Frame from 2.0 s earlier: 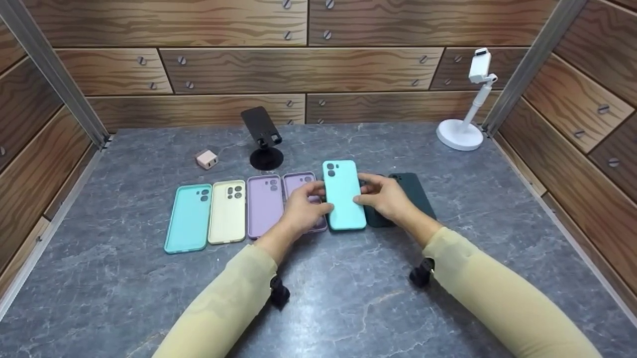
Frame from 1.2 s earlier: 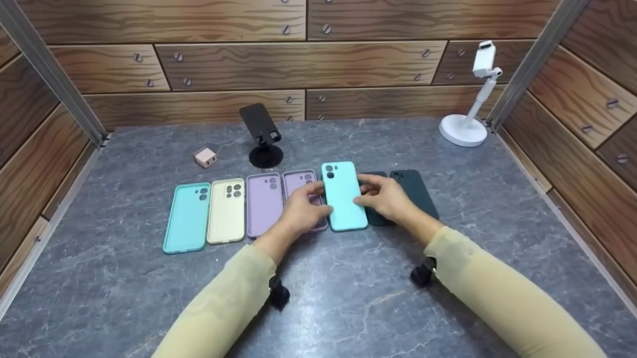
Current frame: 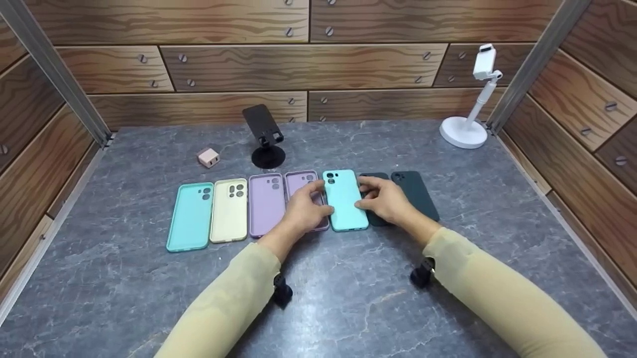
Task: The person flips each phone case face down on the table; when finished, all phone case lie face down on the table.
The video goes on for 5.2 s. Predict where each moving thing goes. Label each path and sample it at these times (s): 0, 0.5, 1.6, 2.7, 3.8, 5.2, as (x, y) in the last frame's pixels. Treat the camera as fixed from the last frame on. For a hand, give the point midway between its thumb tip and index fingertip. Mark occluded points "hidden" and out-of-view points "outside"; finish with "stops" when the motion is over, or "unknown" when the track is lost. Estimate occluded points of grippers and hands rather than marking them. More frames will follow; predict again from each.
left hand: (337, 199) (317, 187) (304, 199) (300, 201) (302, 192) (312, 190)
right hand: (366, 194) (356, 189) (327, 201) (328, 203) (323, 205) (323, 184)

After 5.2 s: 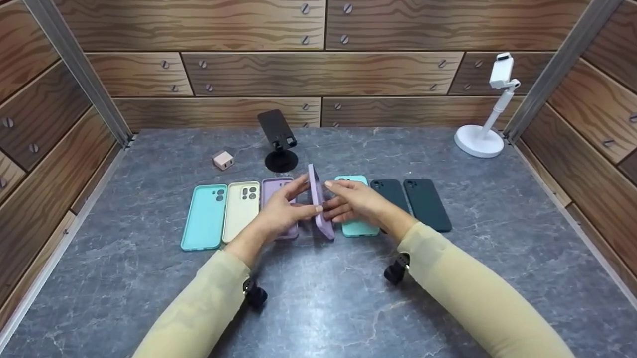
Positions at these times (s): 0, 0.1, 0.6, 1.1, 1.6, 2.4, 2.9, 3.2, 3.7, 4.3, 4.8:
left hand: (324, 195) (327, 196) (335, 204) (322, 194) (318, 193) (316, 196) (317, 199) stops
right hand: (334, 189) (335, 189) (332, 191) (335, 183) (335, 190) (342, 195) (342, 196) (343, 196) (342, 197) (341, 201) (340, 203)

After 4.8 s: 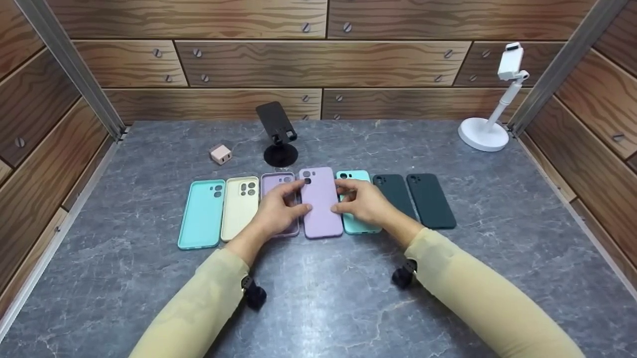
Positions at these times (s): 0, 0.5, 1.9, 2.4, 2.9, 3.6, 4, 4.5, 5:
left hand: (317, 198) (317, 200) (273, 195) (278, 203) (278, 205) (277, 204) (275, 201) (275, 199) (278, 195)
right hand: (342, 198) (343, 199) (303, 197) (301, 207) stops

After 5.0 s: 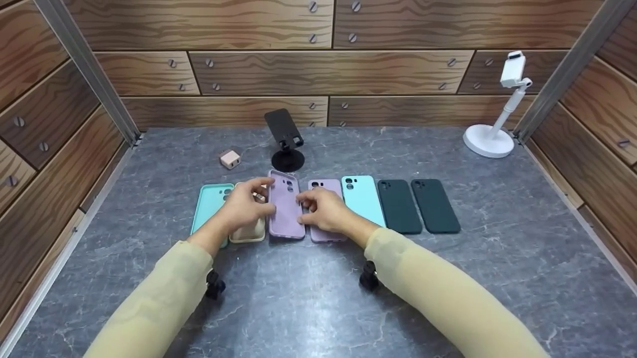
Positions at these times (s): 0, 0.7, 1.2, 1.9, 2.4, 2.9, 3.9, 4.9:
purple phone case: (286, 205) (286, 204) (284, 205) (298, 203) (295, 198) (294, 193) (286, 199) (288, 208)
left hand: (284, 199) (285, 199) (285, 195) (302, 200) (302, 200) (297, 195) (285, 196) (285, 200)
right hand: (307, 214) (305, 210) (301, 200) (302, 194) (304, 190) (305, 184) (311, 189) (312, 197)

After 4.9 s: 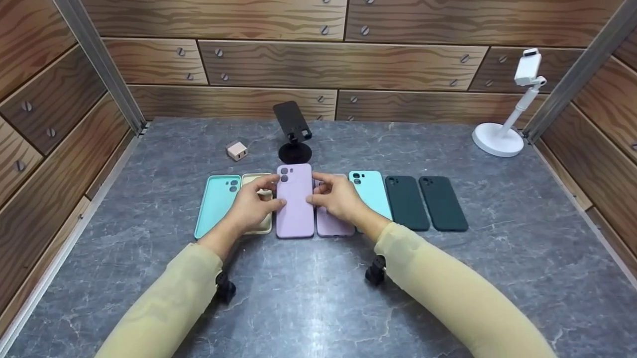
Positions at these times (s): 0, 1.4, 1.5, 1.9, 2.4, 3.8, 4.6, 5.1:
left hand: (292, 194) (293, 196) (293, 196) (293, 196) (267, 184) (255, 196) stops
right hand: (319, 191) (318, 196) (318, 196) (318, 196) (314, 186) (280, 202) stops

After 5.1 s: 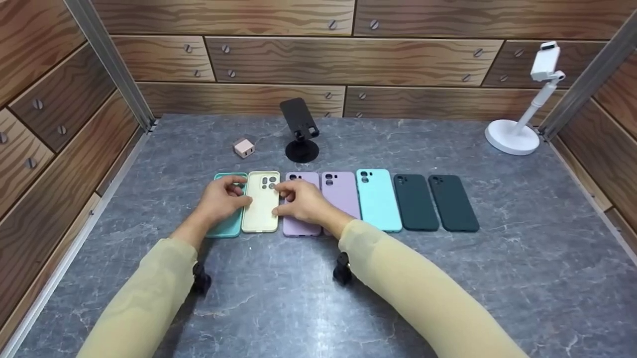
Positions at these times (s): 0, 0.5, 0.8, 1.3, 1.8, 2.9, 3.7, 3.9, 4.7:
cream phone case: (261, 201) (261, 199) (262, 197) (264, 195) (265, 197) (272, 197) (276, 197) (276, 195) (268, 192)
left hand: (260, 194) (259, 190) (260, 187) (266, 183) (268, 183) (286, 191) (291, 194) (287, 193) (274, 184)
right hand: (284, 205) (285, 206) (286, 205) (284, 201) (284, 192) (287, 180) (288, 184) stops

